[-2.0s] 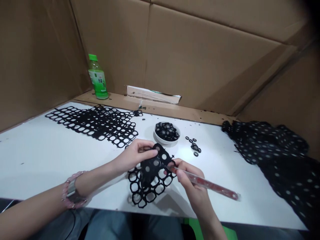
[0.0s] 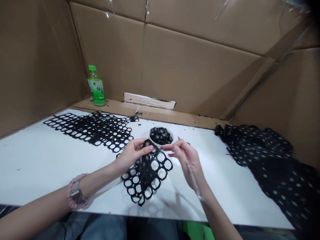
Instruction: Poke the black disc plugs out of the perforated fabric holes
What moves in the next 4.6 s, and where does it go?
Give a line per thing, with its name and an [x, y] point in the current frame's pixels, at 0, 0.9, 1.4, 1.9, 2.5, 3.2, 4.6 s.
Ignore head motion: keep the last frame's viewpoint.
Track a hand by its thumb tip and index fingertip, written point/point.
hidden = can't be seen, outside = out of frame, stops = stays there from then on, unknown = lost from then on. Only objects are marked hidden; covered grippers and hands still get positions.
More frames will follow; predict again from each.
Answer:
black perforated sheet: [147, 173] [153, 172] [153, 173] [155, 175] [154, 172] [156, 174] [158, 166]
long flat red tool: [191, 170] [194, 168] [199, 159] [191, 156] [201, 160] [197, 156] [200, 155]
left hand: [157, 148]/[154, 151] [154, 122]/[155, 129] [164, 134]/[167, 134] [171, 155]/[166, 159] [152, 125]/[154, 131] [174, 156]/[169, 156] [153, 130]/[152, 134]
right hand: [173, 147]/[173, 152] [176, 154]/[187, 157] [181, 152]/[187, 152] [175, 155]/[185, 154] [181, 152]/[189, 153] [176, 155]/[183, 153] [183, 151]/[187, 151]

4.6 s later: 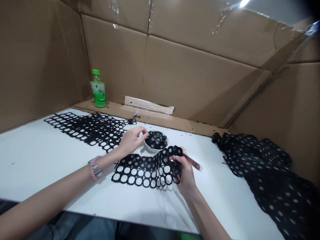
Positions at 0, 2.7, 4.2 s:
black perforated sheet: [149, 169] [156, 166] [156, 165]
left hand: [147, 133]/[146, 137] [158, 150]/[153, 155] [145, 135]/[142, 148]
right hand: [174, 155]/[178, 155] [170, 151]/[170, 153] [173, 153]/[176, 154]

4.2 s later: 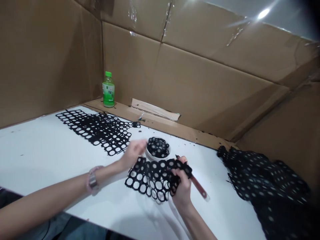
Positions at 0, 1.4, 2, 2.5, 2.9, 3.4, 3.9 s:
long flat red tool: [196, 183] [182, 178] [186, 172] [192, 173] [189, 178] [185, 178] hidden
left hand: [148, 144]/[143, 156] [160, 165]/[153, 170] [155, 141]/[156, 143] [161, 161]/[162, 154] [161, 157]/[157, 158] [160, 165]/[157, 168] [146, 135]/[150, 139]
right hand: [175, 166]/[179, 168] [162, 165]/[168, 162] [165, 166]/[167, 160] [168, 163]/[170, 159] [163, 166]/[164, 160] [162, 165]/[165, 162] unknown

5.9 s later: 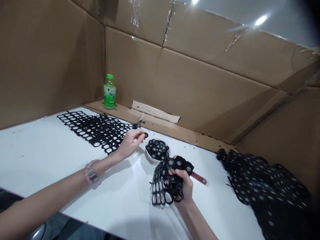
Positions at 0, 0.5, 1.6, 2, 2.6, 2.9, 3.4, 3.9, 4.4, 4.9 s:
black perforated sheet: [168, 177] [168, 176] [167, 175] [166, 175] [164, 175] [164, 175] [162, 170] [168, 171] [168, 173] [170, 174]
long flat red tool: [196, 176] [194, 175] [189, 186] [191, 181] [194, 173] [195, 174] [193, 176] [192, 176] [194, 171] [198, 174]
left hand: [146, 134]/[148, 139] [159, 154]/[161, 149] [160, 168]/[161, 167] [149, 140]/[150, 147] [155, 143]/[160, 144] [163, 168]/[163, 165] [161, 161]/[158, 153] [158, 158]/[153, 166] [155, 141]/[154, 142] [164, 157]/[165, 154]
right hand: [173, 168]/[174, 176] [169, 169]/[170, 159] [163, 168]/[166, 166] unknown

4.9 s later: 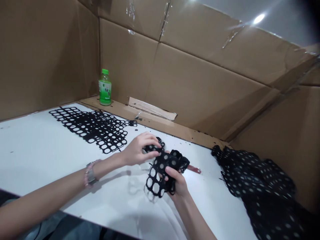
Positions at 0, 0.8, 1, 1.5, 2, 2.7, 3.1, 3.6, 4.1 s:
black perforated sheet: [165, 169] [167, 169] [166, 166] [166, 165] [165, 162] [167, 166] [165, 165] [168, 167] [167, 168]
long flat red tool: [192, 169] [196, 171] [196, 172] [194, 174] [194, 177] [193, 179] [189, 168] [192, 176] [192, 178]
left hand: [159, 152]/[160, 149] [162, 164]/[164, 155] [160, 162]/[160, 152] [155, 154]/[155, 155] [159, 160]/[155, 146] [153, 144]/[152, 152] [153, 140]/[155, 140] [160, 157]/[149, 165] [160, 157]/[155, 161]
right hand: [165, 167]/[165, 158] [166, 170]/[166, 160] [164, 168]/[165, 156] [162, 161]/[165, 152] [163, 160]/[165, 158] [163, 164]/[165, 160] [163, 162]/[165, 160] [162, 164]/[164, 159] [162, 164]/[164, 155]

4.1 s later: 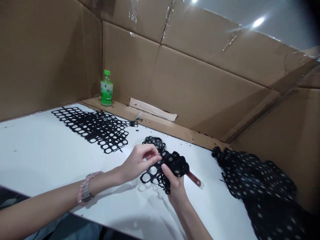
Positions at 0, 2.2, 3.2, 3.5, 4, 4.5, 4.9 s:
black perforated sheet: [168, 168] [181, 165] [181, 161] [181, 159] [183, 160] [190, 159] [159, 172]
long flat red tool: [193, 178] [204, 181] [205, 166] [204, 164] [206, 165] [214, 167] [185, 171]
left hand: [161, 157]/[156, 160] [147, 132]/[147, 137] [145, 151]/[149, 152] [153, 146]/[155, 146] [146, 150]/[146, 151] [152, 142]/[151, 143] [156, 168]/[154, 167]
right hand: [163, 164]/[165, 155] [174, 160]/[174, 157] [180, 154]/[179, 153] [180, 153]/[181, 152] [182, 153]/[182, 151] [191, 150]/[189, 150] [156, 173]/[161, 161]

